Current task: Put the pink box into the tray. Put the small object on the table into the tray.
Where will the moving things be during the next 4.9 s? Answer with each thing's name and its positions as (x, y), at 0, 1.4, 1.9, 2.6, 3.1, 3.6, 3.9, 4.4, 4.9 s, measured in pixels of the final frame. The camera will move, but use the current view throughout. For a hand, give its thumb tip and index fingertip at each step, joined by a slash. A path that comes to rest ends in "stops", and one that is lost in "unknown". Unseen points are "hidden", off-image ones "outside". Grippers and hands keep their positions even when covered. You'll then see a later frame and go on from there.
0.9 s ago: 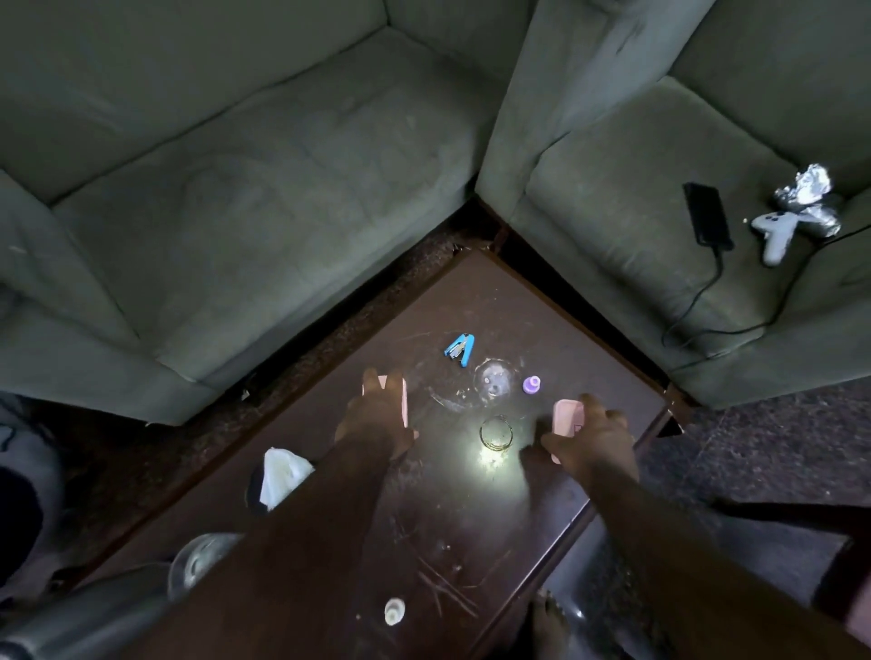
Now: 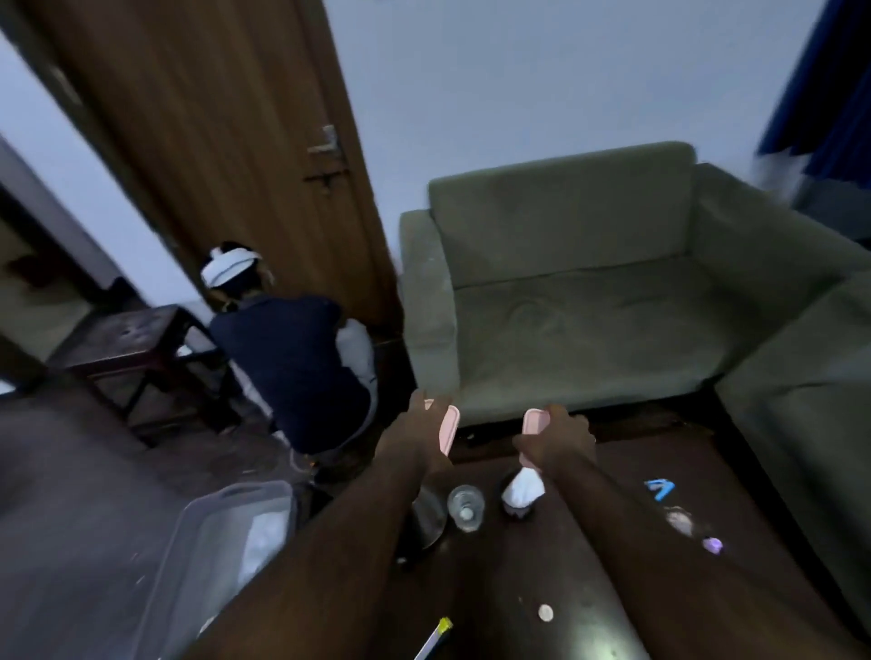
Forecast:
pink box: (442, 427) (182, 637) (180, 631) (169, 649) stops
pink box: (535, 433) (198, 566) (185, 587) stops
yellow stapler: (434, 638) (434, 638) (434, 638) (434, 638) (434, 638) (434, 638) (434, 638) (449, 627) (534, 542)
left hand: (448, 471)/(447, 411) (166, 658)/(164, 618) (159, 647)/(161, 626) (211, 589)/(180, 548) (339, 549)/(307, 489) (380, 605)/(379, 539) (420, 609)/(421, 592) (445, 635)/(443, 623) (539, 551)/(532, 542)
right hand: (511, 442)/(543, 419) (173, 574)/(214, 544) (173, 597)/(196, 562) (234, 561)/(259, 499) (401, 547)/(436, 472) (511, 614)/(567, 551) (527, 609)/(556, 546) (536, 594)/(548, 550) (660, 498)/(649, 464)

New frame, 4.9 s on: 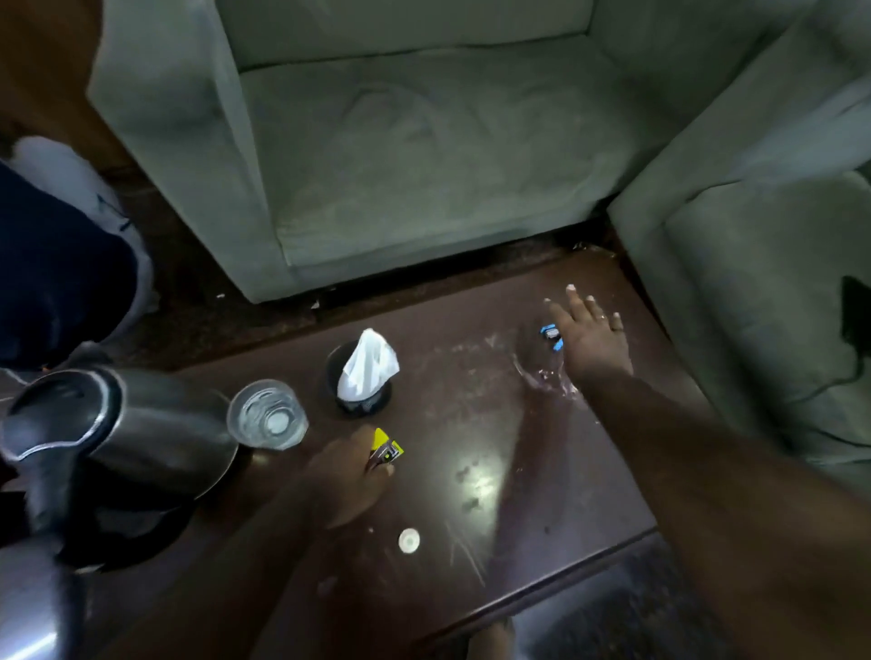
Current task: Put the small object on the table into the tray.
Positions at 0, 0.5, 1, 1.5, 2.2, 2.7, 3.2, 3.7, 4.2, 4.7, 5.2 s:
yellow stapler: (382, 450) (398, 444) (404, 486) (408, 521) (367, 486) hidden hidden outside outside outside outside
blue stapler: (553, 336) (564, 351) (648, 409) (621, 410) (542, 481) outside outside outside outside outside outside
small purple bottle: (621, 400) (621, 400) (621, 400) (612, 412) (546, 472) (103, 570) outside outside outside outside outside
small white bottle: (410, 540) (410, 540) (410, 540) (410, 540) hidden hidden hidden outside outside outside outside
left hand: (390, 464)/(380, 449) (419, 456)/(389, 456) (428, 501)/(393, 500) (421, 584)/(415, 536) (375, 516)/(355, 501) unknown
right hand: (565, 346)/(550, 301) (569, 362)/(572, 336) (620, 418)/(638, 395) (612, 415)/(620, 406) (541, 489)/(555, 467) outside outside outside outside outside outside

